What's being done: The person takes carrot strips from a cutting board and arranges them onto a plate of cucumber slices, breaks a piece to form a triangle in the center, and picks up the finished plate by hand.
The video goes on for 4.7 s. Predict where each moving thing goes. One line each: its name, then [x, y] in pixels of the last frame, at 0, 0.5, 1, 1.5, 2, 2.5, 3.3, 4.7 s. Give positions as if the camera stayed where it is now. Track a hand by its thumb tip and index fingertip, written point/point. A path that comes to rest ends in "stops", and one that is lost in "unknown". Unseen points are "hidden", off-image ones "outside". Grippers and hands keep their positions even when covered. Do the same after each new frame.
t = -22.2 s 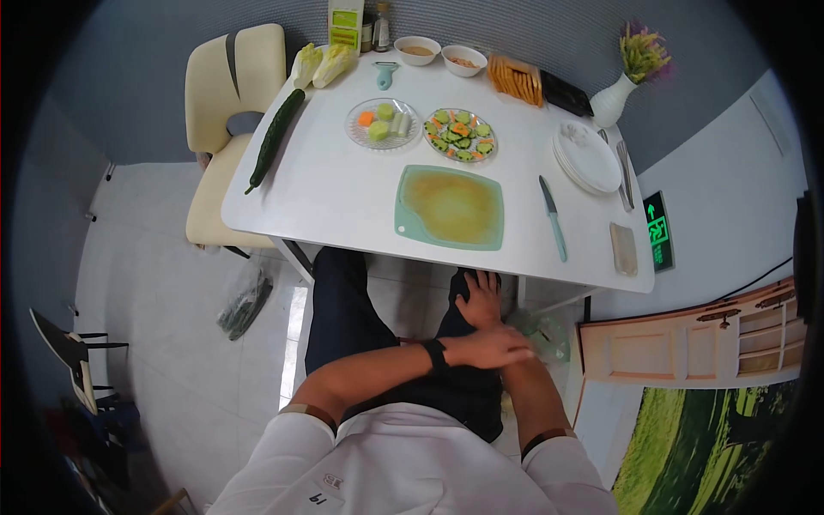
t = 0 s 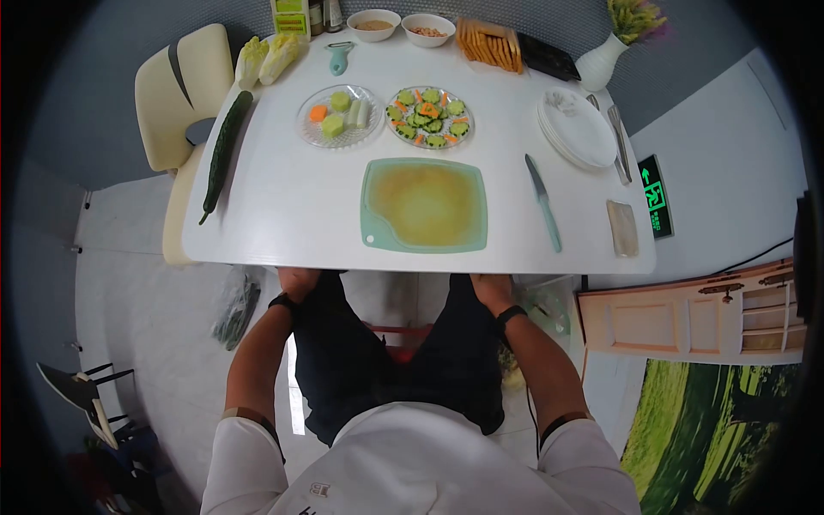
right hand: [470, 268]/[480, 252] [479, 331]/[493, 308] [490, 350]/[483, 348] [508, 379]/[493, 373] [490, 417]/[489, 407] [485, 425]/[489, 409] [490, 410]/[488, 406] [484, 418]/[489, 409]

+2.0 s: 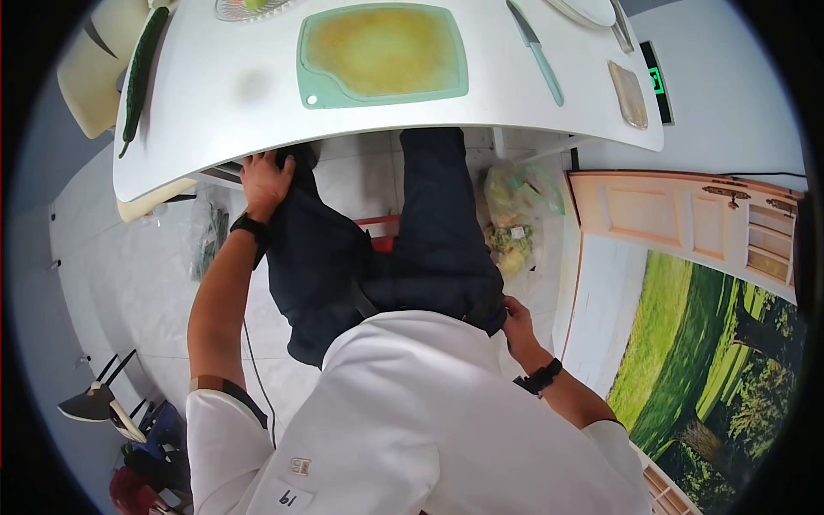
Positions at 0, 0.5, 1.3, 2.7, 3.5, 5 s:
right hand: [492, 310]/[490, 299] [488, 321]/[491, 302] [491, 303]/[488, 298] [486, 312]/[489, 301] [555, 265]/[534, 263] [481, 155]/[452, 173]

